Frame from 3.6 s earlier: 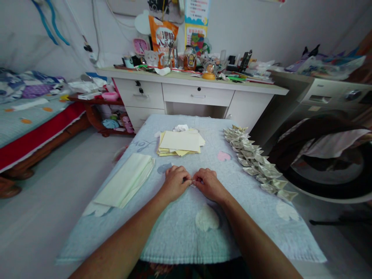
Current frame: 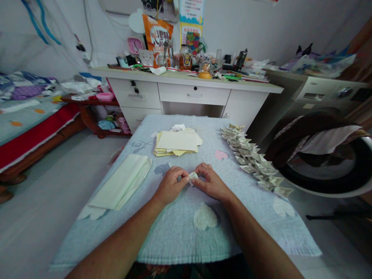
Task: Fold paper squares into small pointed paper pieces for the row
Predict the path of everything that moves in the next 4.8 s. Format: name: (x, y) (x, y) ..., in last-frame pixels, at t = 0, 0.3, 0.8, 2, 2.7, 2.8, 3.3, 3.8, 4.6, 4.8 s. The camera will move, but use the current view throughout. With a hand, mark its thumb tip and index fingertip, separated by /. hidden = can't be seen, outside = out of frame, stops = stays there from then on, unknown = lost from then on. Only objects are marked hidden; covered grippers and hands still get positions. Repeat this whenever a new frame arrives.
left hand: (189, 177)/(188, 181) (188, 176)/(187, 180) (192, 179)/(191, 179) (190, 175)/(190, 175) (189, 175)/(189, 173) (190, 176)/(189, 171) (191, 177)/(190, 172) (188, 174)/(187, 170) (189, 176)/(189, 172) (189, 176)/(188, 175)

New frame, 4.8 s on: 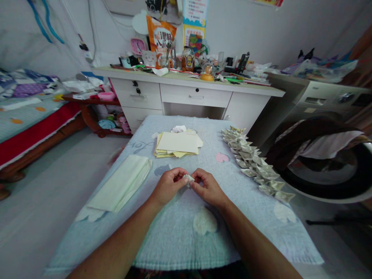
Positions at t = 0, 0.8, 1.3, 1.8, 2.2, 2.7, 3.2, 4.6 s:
left hand: (189, 179)/(189, 177) (189, 178)/(185, 177) (188, 181)/(189, 180) (186, 181)/(189, 181) (187, 184)/(188, 187) (188, 186)/(190, 188) (188, 185)/(190, 188) (188, 183)/(188, 183)

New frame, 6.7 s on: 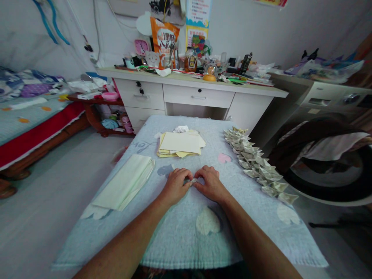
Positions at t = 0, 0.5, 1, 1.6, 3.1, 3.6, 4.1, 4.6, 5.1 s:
right hand: (194, 183)/(195, 179) (195, 182)/(197, 181) (194, 182)/(196, 179) (195, 178)/(198, 182) (193, 183)/(198, 177) (191, 181)/(194, 186) (191, 183)/(192, 186) (197, 182)/(196, 188) (197, 186)/(197, 193)

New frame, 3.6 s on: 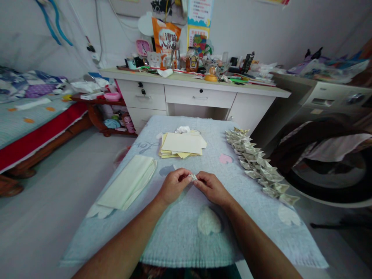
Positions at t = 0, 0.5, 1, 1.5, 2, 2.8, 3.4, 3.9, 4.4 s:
right hand: (193, 182)/(195, 187) (193, 184)/(194, 187) (198, 183)/(198, 189) (199, 187)/(198, 194) (198, 186)/(198, 192) (193, 182)/(195, 189) (193, 181)/(195, 187) stops

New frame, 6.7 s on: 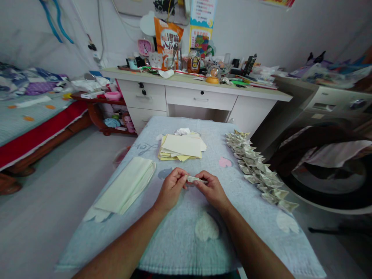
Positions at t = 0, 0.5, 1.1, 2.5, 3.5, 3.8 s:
left hand: (187, 176)/(188, 178) (191, 181)/(189, 181) (193, 183)/(192, 181) (193, 183)/(189, 187) (194, 180)/(192, 181) (194, 181)/(195, 178)

